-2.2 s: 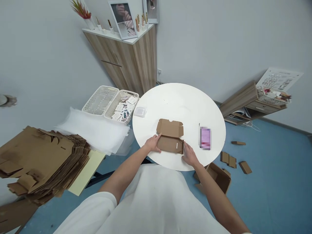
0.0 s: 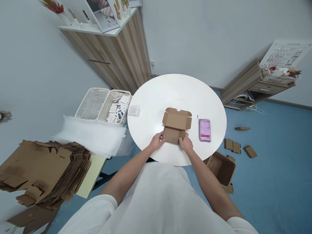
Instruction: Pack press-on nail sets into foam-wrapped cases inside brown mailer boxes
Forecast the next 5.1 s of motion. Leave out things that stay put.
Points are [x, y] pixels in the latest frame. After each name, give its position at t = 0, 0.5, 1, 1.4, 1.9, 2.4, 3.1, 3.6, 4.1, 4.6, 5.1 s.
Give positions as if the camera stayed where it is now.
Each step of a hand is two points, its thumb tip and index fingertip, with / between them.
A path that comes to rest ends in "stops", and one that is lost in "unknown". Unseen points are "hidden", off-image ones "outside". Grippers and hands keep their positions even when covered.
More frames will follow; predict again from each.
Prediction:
foam-wrapped nail case: [134, 111] [134, 111] [134, 111] [134, 111] [138, 117] [145, 122] [174, 132] stops
left hand: [165, 140]/[164, 132] [164, 140]/[162, 132] [141, 128]/[138, 124] [137, 120]/[130, 114] [135, 121]/[134, 118] [141, 124]/[143, 123] [169, 135]/[169, 133] [170, 138]/[169, 134] unknown
right hand: [181, 138]/[185, 135] [181, 136]/[188, 132] [163, 136]/[166, 130] [140, 119]/[144, 116] [143, 121]/[145, 120] [149, 125]/[151, 127] [178, 137]/[179, 135] [177, 137]/[177, 136] [192, 122]/[190, 122] [197, 122]/[189, 119] [197, 127]/[187, 127]

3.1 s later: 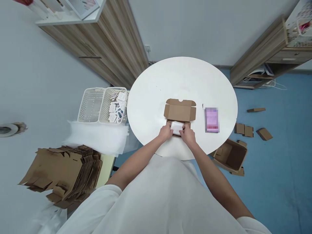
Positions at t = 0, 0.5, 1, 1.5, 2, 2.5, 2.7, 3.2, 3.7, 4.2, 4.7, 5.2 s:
brown cardboard mailer box: [179, 117] [179, 117] [179, 120] [179, 120] [180, 128] [179, 130] [179, 130] [177, 130] [177, 126] [177, 128] stops
right hand: [181, 132]/[182, 129] [181, 132]/[181, 130] [196, 115]/[194, 114] [202, 114]/[192, 111] [201, 121]/[191, 121] [191, 134]/[192, 128] [190, 135]/[191, 129] [188, 139]/[189, 130] [190, 128]/[188, 126] [189, 123]/[189, 130] [190, 125]/[187, 127] [190, 133]/[188, 126]

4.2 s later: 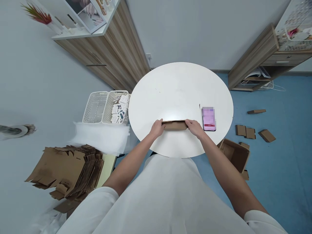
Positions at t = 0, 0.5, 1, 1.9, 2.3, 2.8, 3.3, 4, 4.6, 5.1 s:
brown cardboard mailer box: [175, 125] [175, 126] [175, 127] [171, 136] [172, 137] [221, 155] [271, 173] hidden hidden hidden
left hand: [165, 125]/[165, 123] [164, 127]/[165, 121] [164, 128]/[164, 124] [163, 136]/[161, 131] [163, 137]/[163, 131] [217, 153]/[215, 143] [270, 177]/[267, 163] [177, 141]/[177, 133] [140, 146]/[139, 140] [122, 145]/[121, 141]
right hand: [186, 120]/[186, 127] [187, 122]/[185, 124] [187, 130]/[185, 123] [183, 140]/[186, 135] [181, 143]/[183, 135] [238, 166]/[239, 161] [279, 192]/[289, 192] [202, 145]/[200, 141] unknown

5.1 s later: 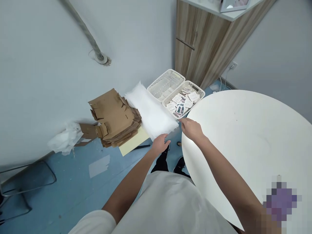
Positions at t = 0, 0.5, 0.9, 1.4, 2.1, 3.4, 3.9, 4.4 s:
card of dark blue press-on nails: [180, 109] [180, 109] [180, 111] [180, 110] [182, 107] [232, 183] [213, 162] [195, 140]
left hand: [170, 140]/[169, 134] [171, 114]/[172, 110] [176, 112]/[178, 111] [177, 114]/[178, 110] [177, 105]/[178, 103] [225, 189]/[237, 175] [206, 166]/[216, 156] [192, 143]/[198, 134]
right hand: [183, 125]/[179, 121] [181, 114]/[179, 112] [182, 113]/[182, 111] [182, 112]/[182, 108] [187, 105]/[189, 104] [245, 200]/[246, 188] [215, 175]/[222, 163] [197, 147]/[202, 139]

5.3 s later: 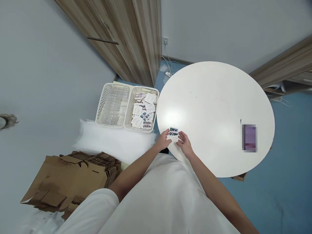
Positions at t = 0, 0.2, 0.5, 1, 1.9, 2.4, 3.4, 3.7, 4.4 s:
card of dark blue press-on nails: [174, 132] [170, 128] [168, 123] stops
clear plastic case: hidden hidden hidden hidden hidden hidden [122, 113] [123, 112] [109, 115]
left hand: [170, 141]/[169, 129] [168, 137]/[166, 125] [166, 132]/[164, 121] [165, 132]/[164, 121] [165, 151]/[161, 143] [138, 165]/[134, 156] unknown
right hand: [177, 143]/[181, 132] [174, 139]/[177, 127] [171, 134]/[174, 122] [171, 134]/[174, 122] [180, 144]/[180, 134] [152, 150]/[151, 141] [127, 110]/[123, 110] [128, 112]/[126, 110] [111, 112]/[110, 105]

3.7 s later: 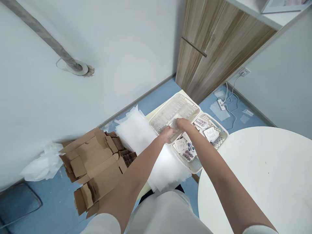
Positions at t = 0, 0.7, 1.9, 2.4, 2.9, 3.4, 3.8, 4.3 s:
clear plastic case: [174, 125] [173, 132] outside outside outside outside outside outside
left hand: [175, 131]/[174, 129] [171, 137]/[161, 125] outside outside outside outside outside outside
right hand: [178, 128]/[176, 124] [179, 133]/[180, 123] outside outside outside outside outside outside

